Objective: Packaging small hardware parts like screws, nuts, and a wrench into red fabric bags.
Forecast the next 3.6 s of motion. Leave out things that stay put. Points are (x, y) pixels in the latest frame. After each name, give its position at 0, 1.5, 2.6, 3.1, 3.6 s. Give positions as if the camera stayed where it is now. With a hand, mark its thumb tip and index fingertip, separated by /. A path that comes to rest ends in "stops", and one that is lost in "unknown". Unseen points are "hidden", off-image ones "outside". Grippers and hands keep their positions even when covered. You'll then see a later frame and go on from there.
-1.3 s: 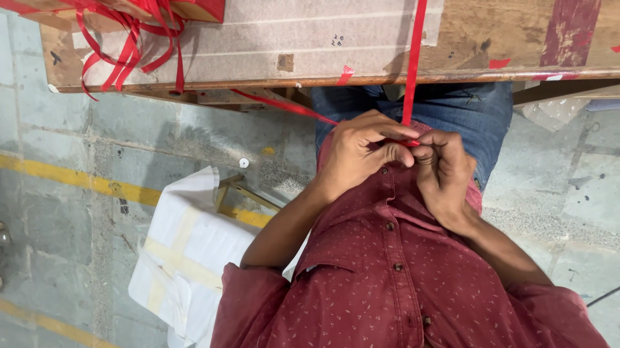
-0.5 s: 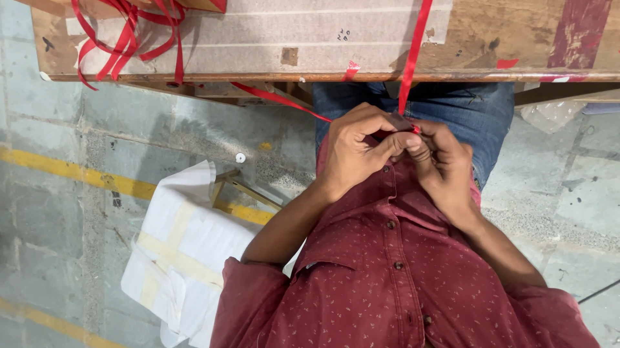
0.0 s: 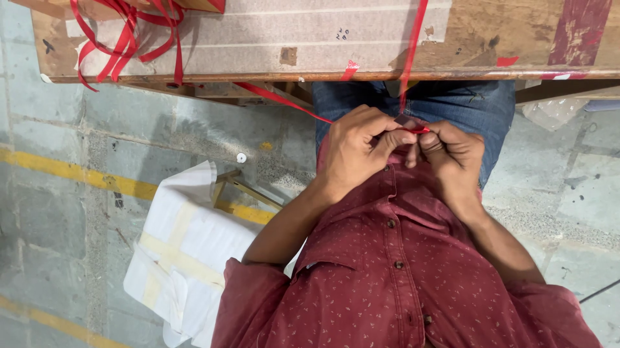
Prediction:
red satin ribbon: (284, 102) (280, 103) (259, 133) (257, 145) (263, 138)
left hand: (412, 133)/(405, 130) (414, 145)/(407, 133) (366, 202)/(376, 166) (371, 201)/(381, 170) (383, 194)/(390, 169)
right hand: (420, 131)/(410, 134) (433, 128)/(422, 139) unknown

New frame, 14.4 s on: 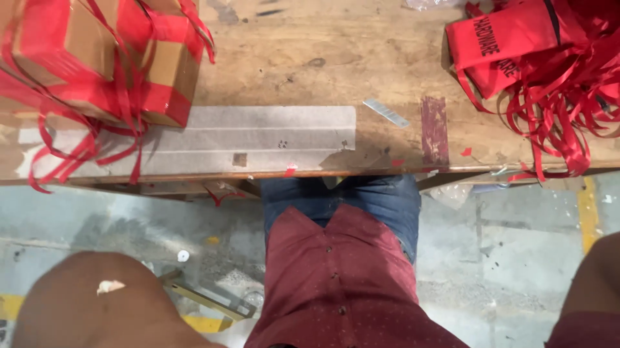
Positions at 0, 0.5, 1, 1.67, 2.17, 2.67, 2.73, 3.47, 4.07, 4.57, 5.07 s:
red HARDWARE zipper pouch: hidden hidden hidden outside hidden hidden hidden (420, 25) (289, 118) (289, 133) (272, 144)

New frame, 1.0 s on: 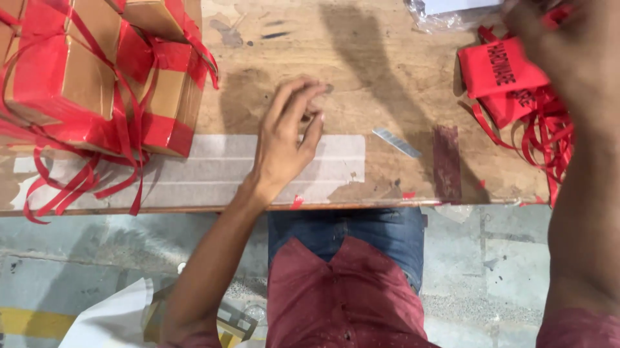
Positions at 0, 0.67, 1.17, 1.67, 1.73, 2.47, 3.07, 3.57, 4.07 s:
red HARDWARE zipper pouch: hidden outside hidden hidden hidden (446, 10) (303, 123) (303, 139) (285, 150)
left hand: (319, 117)/(324, 88) (287, 131)/(285, 119) (291, 147)/(288, 137) (304, 145)/(301, 138) (301, 148)/(298, 140) (296, 144)/(296, 134) (270, 137)/(274, 132) (278, 144)/(260, 133) (315, 133)/(318, 118)
right hand: (509, 8)/outside outside unknown

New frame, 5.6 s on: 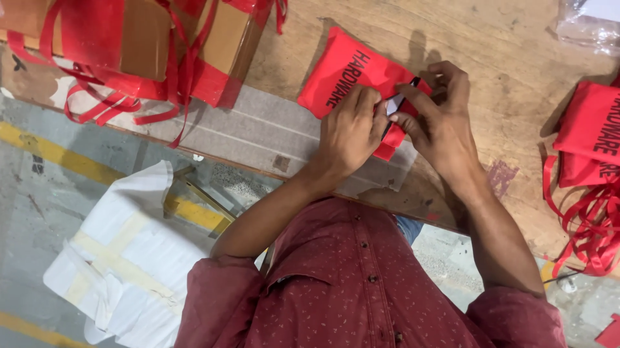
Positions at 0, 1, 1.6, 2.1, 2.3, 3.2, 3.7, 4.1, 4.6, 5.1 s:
red HARDWARE zipper pouch: (356, 85) (355, 83) (353, 87) (341, 85) (344, 85) (378, 83) (372, 78) (377, 86) (382, 86) (390, 88)
white paper sheet: (393, 104) (393, 104) (393, 104) (393, 104) (393, 104) (416, 87) (419, 88) (419, 97) (534, 55) (522, 36)
left hand: (385, 106)/(377, 103) (398, 119)/(392, 88) (410, 116)/(391, 82) (384, 100)/(378, 98) (382, 98)/(380, 104) (398, 126)/(384, 86) (386, 141)/(396, 135) (399, 129)/(403, 59) (396, 107)/(391, 43) (370, 132)/(382, 45)
right hand: (393, 120)/(400, 92) (408, 111)/(420, 85) (415, 92)/(429, 71) (390, 121)/(385, 101) (379, 130)/(382, 108) (416, 101)/(409, 111) (423, 95)/(418, 98) (418, 113)/(422, 129) (569, 87)/(548, 113) (432, 118)/(437, 93)

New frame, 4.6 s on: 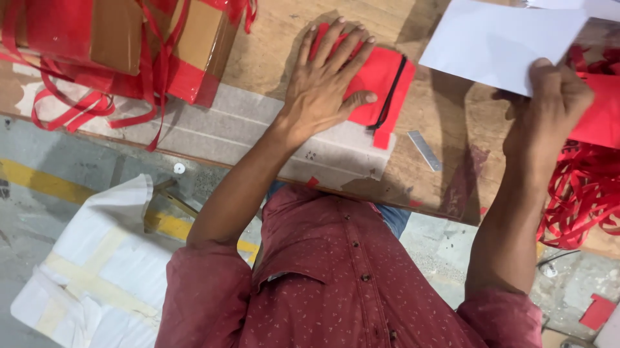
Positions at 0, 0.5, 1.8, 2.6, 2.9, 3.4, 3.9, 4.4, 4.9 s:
red HARDWARE zipper pouch: (363, 79) (371, 80) (344, 31) (356, 73) (357, 53) (373, 57) (396, 48) (401, 44) (396, 46)
white paper sheet: (502, 44) (490, 31) stops
left hand: (378, 98)/(370, 38) (354, 124)/(361, 38) (284, 68)/(326, 62) (294, 54)/(317, 36) (313, 47)/(300, 24) (400, 75)/(374, 33) (460, 90)/(430, 12) (457, 70)/(436, 5) (425, 48)/outside
right hand: (535, 72)/(518, 97) (412, 107)/(416, 84) (344, 75)/(342, 64) (382, 102)/(397, 87) (424, 82)/(435, 61) (415, 54)/(392, 42) (423, 56)/(389, 29) (419, 58)/(383, 34) (394, 58)/(367, 46)

